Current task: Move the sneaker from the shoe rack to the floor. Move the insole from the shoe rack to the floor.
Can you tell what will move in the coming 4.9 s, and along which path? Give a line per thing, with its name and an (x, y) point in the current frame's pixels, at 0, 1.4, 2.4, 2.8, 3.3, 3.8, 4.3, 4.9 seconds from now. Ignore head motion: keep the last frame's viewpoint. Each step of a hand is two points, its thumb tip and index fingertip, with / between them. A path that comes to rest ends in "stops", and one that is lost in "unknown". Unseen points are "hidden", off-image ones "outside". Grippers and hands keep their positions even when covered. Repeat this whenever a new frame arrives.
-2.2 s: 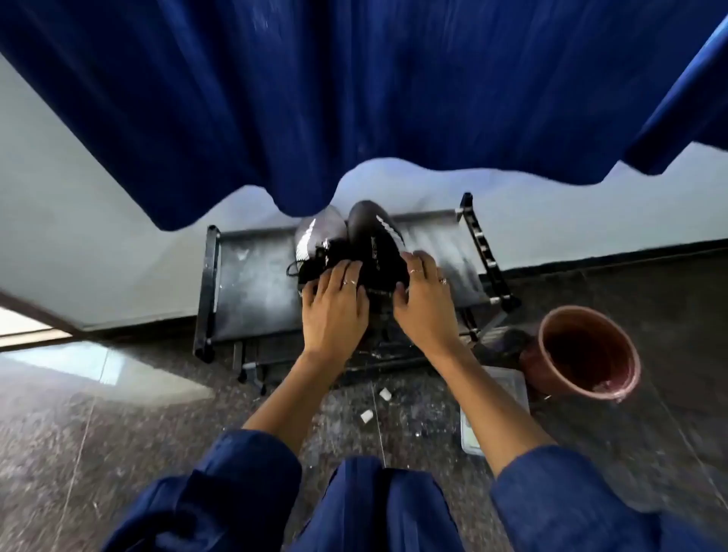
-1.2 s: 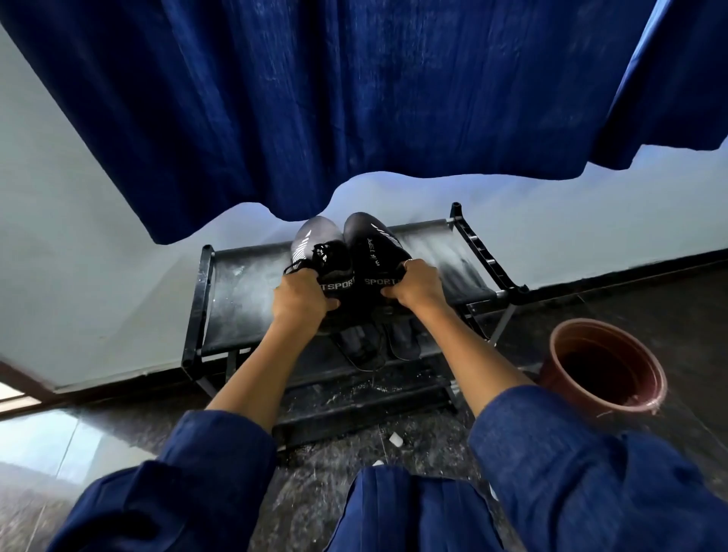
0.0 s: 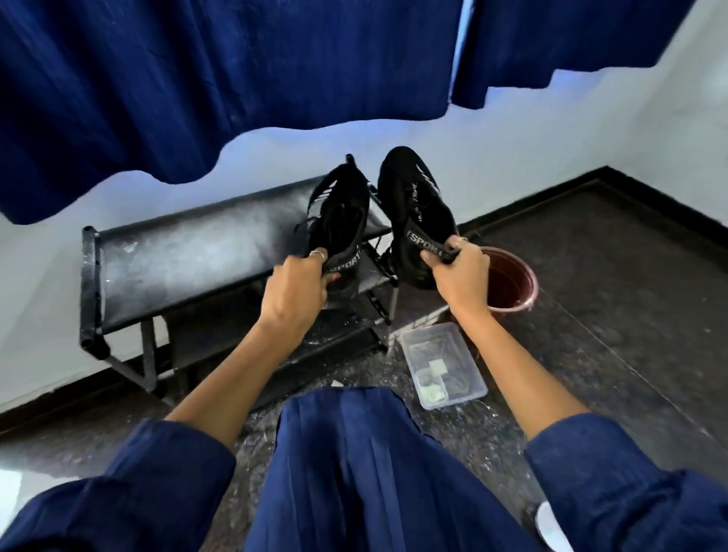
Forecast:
black sneaker with white stripes: (339, 222) (498, 372) (520, 395) (525, 396) stops
black sneaker with white stripes: (414, 214) (535, 410) (551, 422) (550, 424) stops
left hand: (328, 268)/(321, 257) (471, 384)/(482, 382) (485, 402)/(500, 400) (490, 410)/(507, 405) (461, 373)/(470, 352) (377, 328)/(385, 308) (287, 329)/(286, 301) (295, 314)/(291, 305)
right hand: (426, 253)/(436, 259) (512, 426)/(519, 433) (528, 442)/(533, 445) (529, 449)/(533, 448) (481, 378)/(497, 364) (405, 298)/(414, 276) (327, 318)/(320, 300) (312, 298)/(317, 285)

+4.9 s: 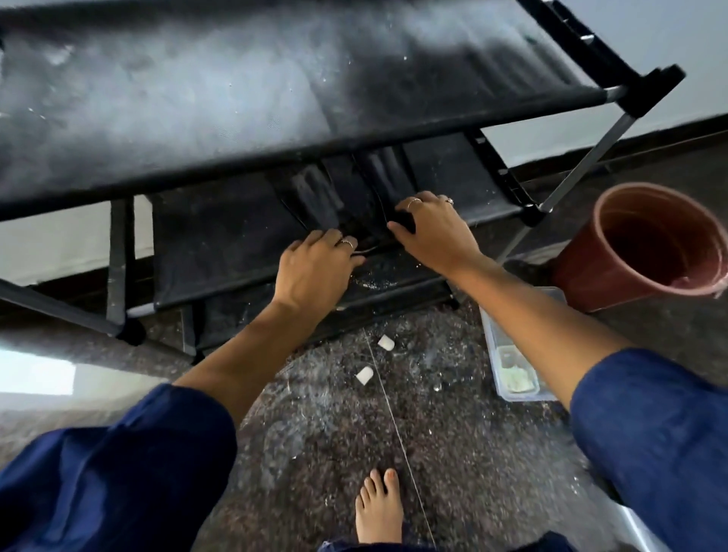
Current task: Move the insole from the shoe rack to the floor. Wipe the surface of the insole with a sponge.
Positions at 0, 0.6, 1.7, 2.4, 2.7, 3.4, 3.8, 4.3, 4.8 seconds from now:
black insole with creased heel: (315, 199) (314, 195) (499, 394) (435, 409) (429, 403) (414, 406) stops
black insole: (389, 182) (396, 180) (596, 352) (475, 419) (467, 418) (468, 416) (469, 410) stops
left hand: (363, 246)/(356, 229) (343, 230)/(341, 235) (486, 476)/(504, 426) (426, 456)/(435, 421) (418, 458)/(427, 416) (409, 468)/(399, 431) (412, 463)/(403, 428) (417, 457)/(414, 420) (410, 460)/(415, 418)
right hand: (392, 222)/(401, 202) (399, 208)/(427, 186) (602, 429)/(595, 405) (491, 454)/(491, 442) (477, 450)/(483, 440) (482, 458)/(490, 442) (508, 431)/(510, 414) (512, 381)/(510, 367) (518, 377)/(517, 377)

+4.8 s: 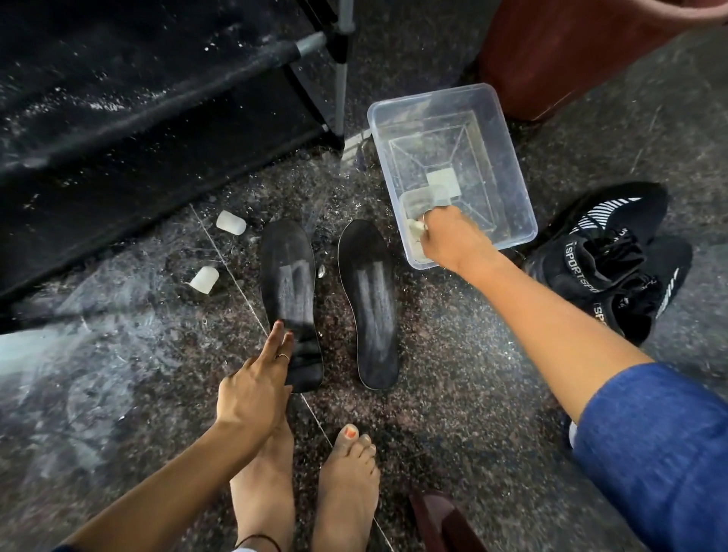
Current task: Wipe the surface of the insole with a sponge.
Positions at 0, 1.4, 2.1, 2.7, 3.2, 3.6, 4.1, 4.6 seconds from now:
small white sponge: (417, 230) (265, 265) (268, 319) (256, 298) (266, 320) (285, 290) (280, 264) (273, 253)
left hand: (292, 378)/(293, 322) (286, 356)/(266, 291) (275, 354)/(266, 295) (282, 356)/(266, 294) (268, 352)/(265, 295) (285, 354)/(265, 290) stops
right hand: (433, 233)/(434, 233) (301, 282)/(284, 271) (298, 331)/(292, 329) (294, 299)/(285, 302) (305, 334)/(290, 331) (321, 301)/(299, 296) (319, 273)/(299, 268) (309, 256)/(297, 250)

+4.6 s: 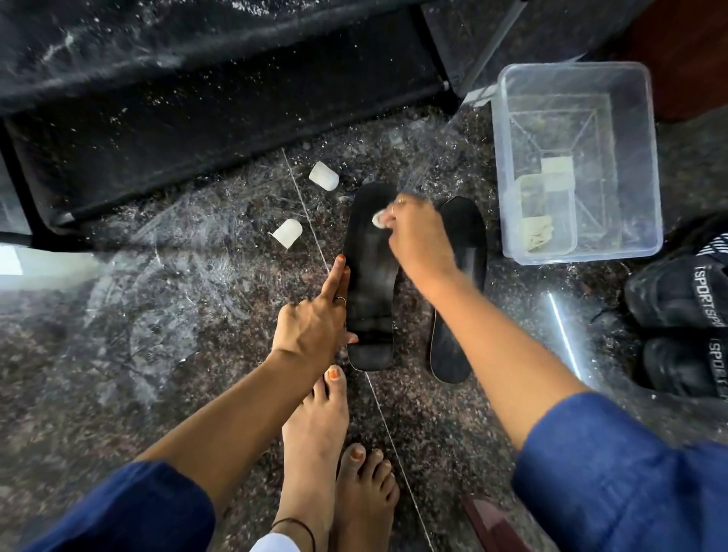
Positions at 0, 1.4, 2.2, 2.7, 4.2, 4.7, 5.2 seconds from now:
small white sponge: (381, 219) (368, 225) (353, 219) (358, 265) (383, 251) (371, 287) (368, 311)
right hand: (399, 229)/(385, 220) (382, 231)/(373, 232) (367, 218)/(356, 220) (371, 271)/(360, 271) (401, 257)/(388, 258) (398, 294)/(377, 294) (393, 317)/(371, 317)

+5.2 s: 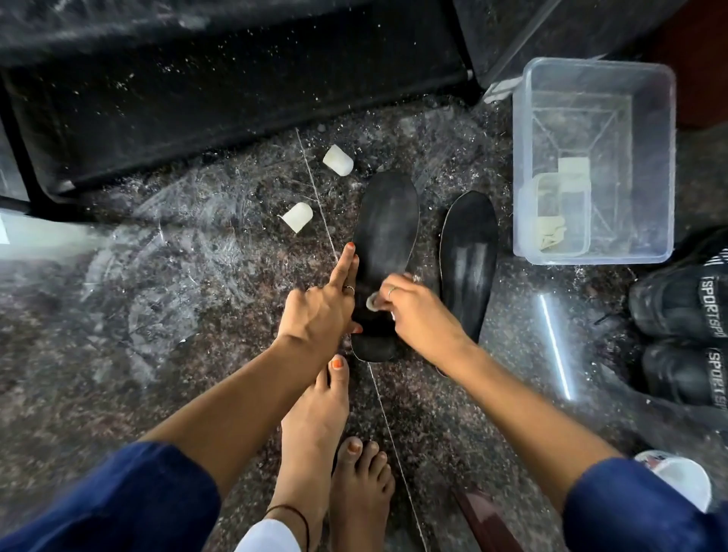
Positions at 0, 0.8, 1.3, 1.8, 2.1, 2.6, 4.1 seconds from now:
small white sponge: (374, 302) (358, 309) (373, 270) (394, 235) (372, 342) (366, 324) (352, 312)
left hand: (363, 317)/(360, 247) (363, 332)/(359, 247) (364, 334)/(360, 247) (366, 335)/(358, 254) (364, 335)/(359, 250) (363, 336)/(360, 250) (358, 333)/(359, 247)
right hand: (399, 309)/(377, 307) (368, 312)/(367, 315) (391, 276)/(382, 282) (416, 244)/(409, 249) (393, 348)/(376, 348) (381, 329)/(372, 332) (368, 312)/(363, 318)

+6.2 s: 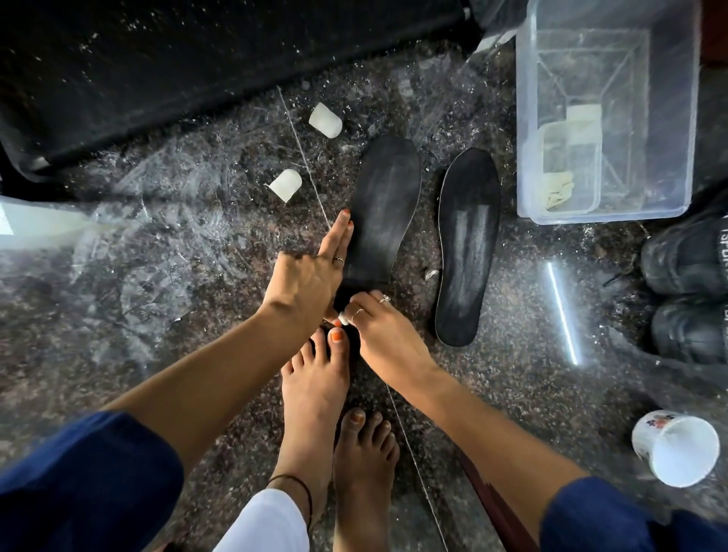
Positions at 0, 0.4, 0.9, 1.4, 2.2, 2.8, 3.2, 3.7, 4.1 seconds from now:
small white sponge: (344, 319) (342, 314) (379, 232) (392, 204) (365, 249) (367, 202) (376, 141) (394, 147) (376, 250)
left hand: (326, 349)/(318, 334) (333, 353)/(327, 331) (327, 340)/(321, 319) (329, 290)/(353, 210) (336, 306)/(353, 218) (324, 290)/(356, 228) (324, 276)/(360, 224) stops
right hand: (365, 333)/(348, 326) (358, 322)/(345, 320) (396, 241)/(387, 247) (417, 217)/(402, 215) (383, 252)/(374, 261) (391, 211)/(384, 217) (399, 148)/(385, 150) (416, 151)/(402, 156) (398, 254)/(387, 260)

